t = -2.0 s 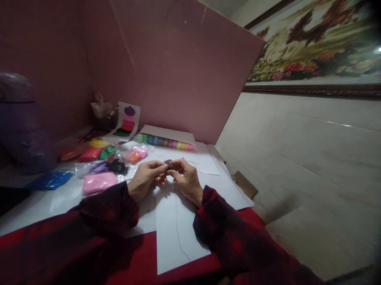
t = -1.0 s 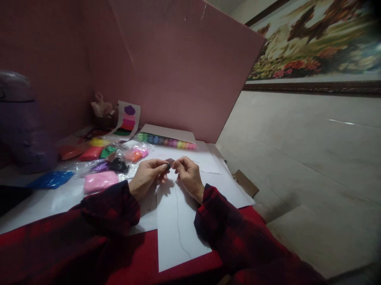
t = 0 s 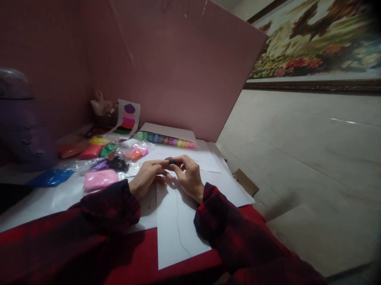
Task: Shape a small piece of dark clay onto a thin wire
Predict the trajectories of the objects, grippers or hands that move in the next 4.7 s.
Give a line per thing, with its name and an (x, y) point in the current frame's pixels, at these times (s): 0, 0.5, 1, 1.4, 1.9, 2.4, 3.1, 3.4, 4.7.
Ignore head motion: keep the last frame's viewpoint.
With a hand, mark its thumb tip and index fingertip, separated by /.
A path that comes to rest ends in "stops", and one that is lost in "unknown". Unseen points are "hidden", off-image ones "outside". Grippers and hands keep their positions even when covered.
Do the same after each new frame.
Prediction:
left hand: (166, 172)/(176, 165) (167, 168)/(174, 165) (174, 162)/(173, 168) (173, 163)/(172, 164) (175, 164)/(169, 165) (175, 161)/(170, 169) (173, 162)/(170, 165) (176, 166)/(173, 166) (174, 161)/(167, 163)

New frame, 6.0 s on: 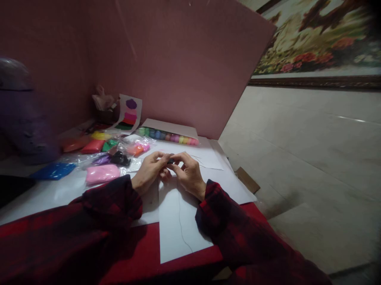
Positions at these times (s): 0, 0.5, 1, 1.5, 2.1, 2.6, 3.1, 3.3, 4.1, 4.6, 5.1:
left hand: (175, 154)/(169, 160) (177, 159)/(170, 165) (179, 162)/(173, 162) (177, 158)/(174, 162) (178, 162)/(173, 157) (177, 157)/(169, 157) (175, 158)/(170, 154) (175, 156)/(170, 157) (175, 161)/(172, 159) (175, 160)/(170, 159) (178, 162)/(174, 159)
right hand: (169, 164)/(169, 163) (169, 161)/(170, 162) (172, 157)/(170, 158) (168, 163)/(169, 161) (170, 158)/(169, 160) (171, 159)/(171, 162) (168, 160)/(169, 165) (170, 158)/(169, 162) (173, 159)/(169, 159) (168, 162)/(169, 159) (171, 159)/(172, 160)

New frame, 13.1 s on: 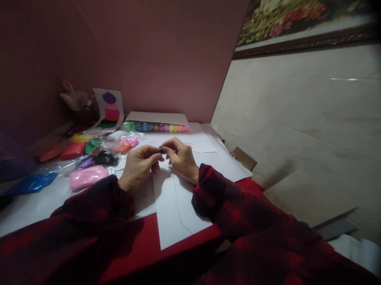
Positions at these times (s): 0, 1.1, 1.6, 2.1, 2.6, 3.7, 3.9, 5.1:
right hand: (162, 147)/(162, 148) (160, 151)/(158, 152) (159, 152)/(156, 152) (158, 154)/(156, 153) (158, 155)/(157, 155) (160, 153)/(158, 153) (158, 153)/(158, 149) (161, 150)/(161, 150)

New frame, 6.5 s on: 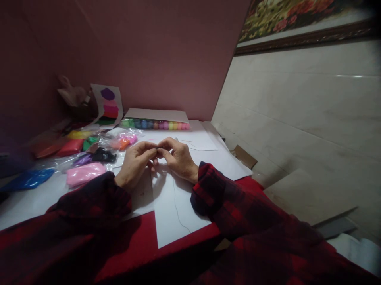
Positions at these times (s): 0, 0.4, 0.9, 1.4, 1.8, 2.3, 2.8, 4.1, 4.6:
right hand: (158, 149)/(157, 149) (157, 150)/(157, 152) (157, 152)/(156, 153) (158, 151)/(157, 152) (158, 148)/(159, 149) (161, 147)/(161, 147) (155, 150)/(157, 150) (161, 142)/(162, 146) (157, 148)/(158, 149)

